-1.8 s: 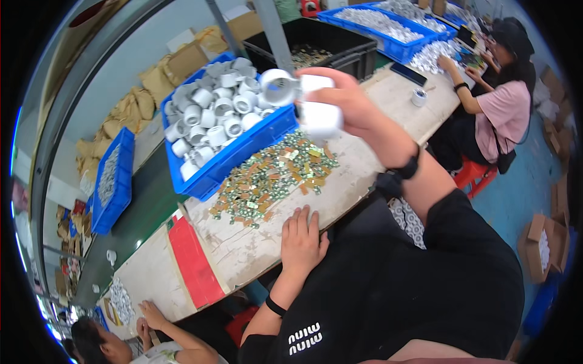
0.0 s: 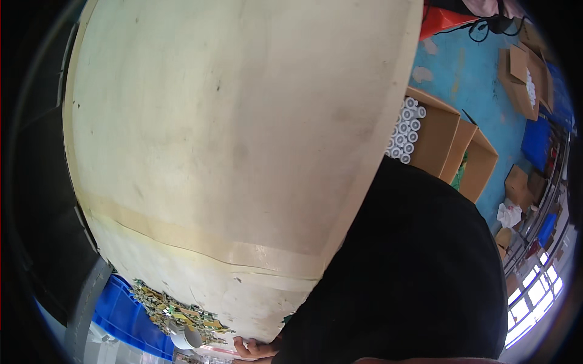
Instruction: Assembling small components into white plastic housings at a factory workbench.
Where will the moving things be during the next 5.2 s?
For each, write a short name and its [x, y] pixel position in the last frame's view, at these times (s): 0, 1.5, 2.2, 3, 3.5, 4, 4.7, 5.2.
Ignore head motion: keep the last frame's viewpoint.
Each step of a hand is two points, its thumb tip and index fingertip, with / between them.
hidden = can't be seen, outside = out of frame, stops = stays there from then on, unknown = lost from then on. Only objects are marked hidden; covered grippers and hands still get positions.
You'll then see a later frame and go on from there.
bunch of white plastic housings: hidden hidden hidden [342, 83] [342, 83] [341, 83] [369, 85] [340, 83]
left hand: [265, 329]/[247, 338] [181, 343]/[181, 341] [238, 353]/[231, 350] [271, 317]/[244, 309] [251, 309]/[225, 297] [253, 311]/[227, 299] [250, 308]/[225, 295] [246, 304]/[220, 291]
right hand: [314, 137]/[311, 123] outside [390, 97]/[384, 102] [339, 116]/[324, 95] [335, 124]/[324, 99] [330, 124]/[324, 98] [339, 107]/[338, 91] [329, 111]/[329, 97]

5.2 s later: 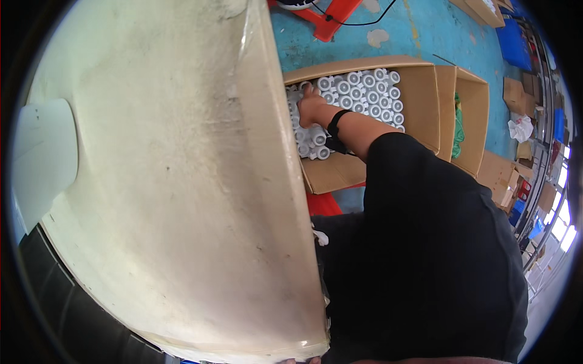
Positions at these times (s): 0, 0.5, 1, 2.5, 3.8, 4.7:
bunch of white plastic housings: [303, 93] [317, 112] [563, 133] hidden hidden hidden
white motor insert with wires: [44, 159] [44, 159] [44, 159] [84, 122] [212, 349] [229, 358]
left hand: [300, 338]/[274, 335] [325, 341]/[308, 349] [330, 332]/[314, 346] outside outside outside
right hand: [308, 120]/[303, 105] [318, 128]/[316, 118] unknown

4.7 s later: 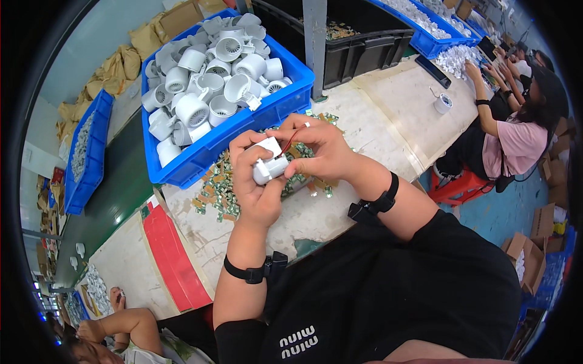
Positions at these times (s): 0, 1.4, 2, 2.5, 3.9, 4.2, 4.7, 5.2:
white plastic housing with stem: [271, 167] [256, 175] [270, 178] [271, 182] [134, 269] [134, 269] hidden hidden
white motor insert with wires: [442, 104] [442, 104] [442, 104] [442, 104] [343, 85] [269, 112] [270, 152] [272, 166]
white plastic housing with stem: hidden hidden hidden [192, 109] [188, 113] [234, 129] [256, 162] [259, 169]
left hand: [284, 172]/[270, 153] [265, 149]/[266, 146] [277, 153]/[279, 153] [280, 161]/[280, 159] [178, 125]/[157, 110] [223, 141]/[208, 114] [273, 166]/[251, 137] [272, 172]/[252, 140]
right hand: [285, 179]/[269, 135] [286, 133]/[284, 135] [284, 138]/[293, 147] [288, 154]/[295, 157] [346, 100]/[344, 70] [276, 130]/[268, 90] [283, 165]/[267, 135] [288, 180]/[266, 149]

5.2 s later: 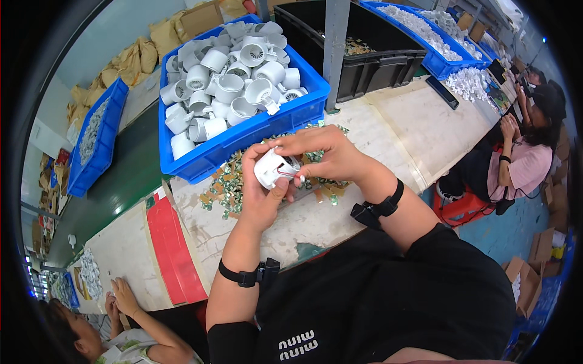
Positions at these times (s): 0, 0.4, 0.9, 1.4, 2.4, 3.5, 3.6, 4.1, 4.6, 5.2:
white plastic housing with stem: [271, 170] [278, 175] [258, 184] [265, 186] [276, 189] [183, 207] [178, 213] [155, 243] stops
white motor insert with wires: hidden hidden hidden hidden hidden [457, 122] [457, 122] [423, 106] [337, 61] [298, 123]
small green circuit board: hidden hidden hidden [297, 178] [282, 167] hidden hidden hidden hidden hidden
left hand: [283, 174]/[266, 143] [262, 167]/[254, 142] [228, 154]/[232, 144] [246, 154]/[252, 153] [276, 170]/[276, 168] [190, 194]/[189, 194] [169, 208]/[162, 203] [172, 198]/[152, 183] [256, 112]/[239, 96] [282, 150]/[260, 124]
right hand: [297, 184]/[279, 152] [290, 189]/[268, 140] [299, 183]/[302, 176] [303, 182]/[297, 174] [286, 169]/[295, 170] [370, 115]/[368, 100] [423, 107]/[420, 88] [414, 111]/[418, 94] [327, 64]/[332, 43] [300, 140]/[289, 112]

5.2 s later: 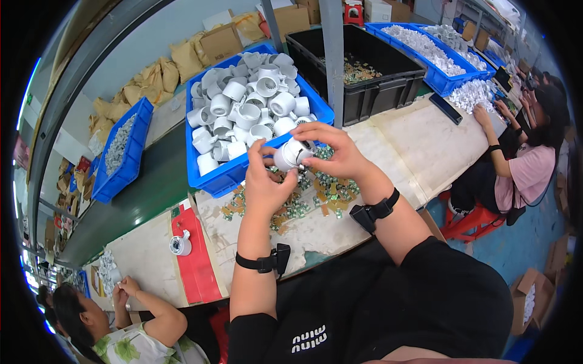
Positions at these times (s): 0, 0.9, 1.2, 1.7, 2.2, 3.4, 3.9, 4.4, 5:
white plastic housing with stem: [286, 158] [288, 180] [288, 180] [297, 189] [302, 191] [287, 196] [297, 203] [300, 204] [290, 198]
small green circuit board: hidden hidden hidden hidden hidden [301, 159] [300, 169] [303, 170] [291, 171]
left hand: [294, 170]/[275, 148] [261, 163]/[284, 158] [260, 168]/[279, 166] [279, 168]/[281, 161] [289, 175]/[280, 159] [268, 161]/[270, 156] [294, 173]/[295, 172] [299, 175]/[299, 174] [286, 175]/[284, 177]
right hand: [308, 161]/[298, 138] [289, 198]/[273, 161] [292, 192]/[273, 162] [297, 198]/[274, 145] [325, 168]/[277, 144] [303, 169]/[307, 166] [303, 167]/[305, 165] [307, 168]/[311, 168] [295, 172]/[295, 170]

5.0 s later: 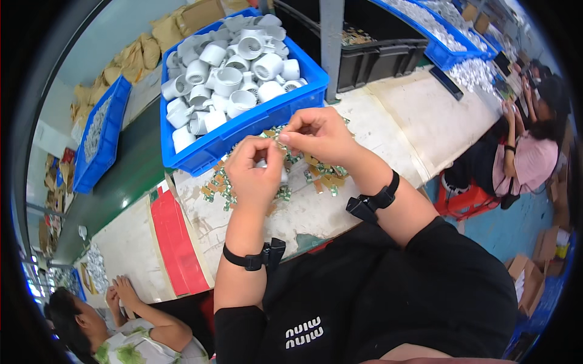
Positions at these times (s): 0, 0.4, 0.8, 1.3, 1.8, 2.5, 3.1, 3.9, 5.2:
bunch of white plastic housings: hidden hidden [374, 230] [370, 228] [376, 225] [473, 161] [193, 89] hidden hidden
white plastic housing with stem: [278, 173] hidden hidden hidden hidden [154, 248] [154, 248] hidden hidden
small green circuit board: [278, 141] hidden hidden hidden hidden [165, 223] [165, 223] hidden hidden
left hand: [273, 146]/[270, 148] [142, 213]/[139, 211] [142, 225]/[132, 224] [175, 238]/[152, 218] [256, 231]/[240, 218] [273, 235]/[256, 217] [262, 233]/[241, 224] [341, 223]/[346, 202] [351, 215]/[345, 200]
right hand: [282, 143]/[283, 140] [476, 163]/[470, 169] [396, 238]/[396, 236] [365, 237]/[363, 234] [375, 238]/[377, 231] [490, 183]/[474, 141] [222, 105]/[197, 94] [435, 219]/[434, 219] [396, 216]/[406, 217]

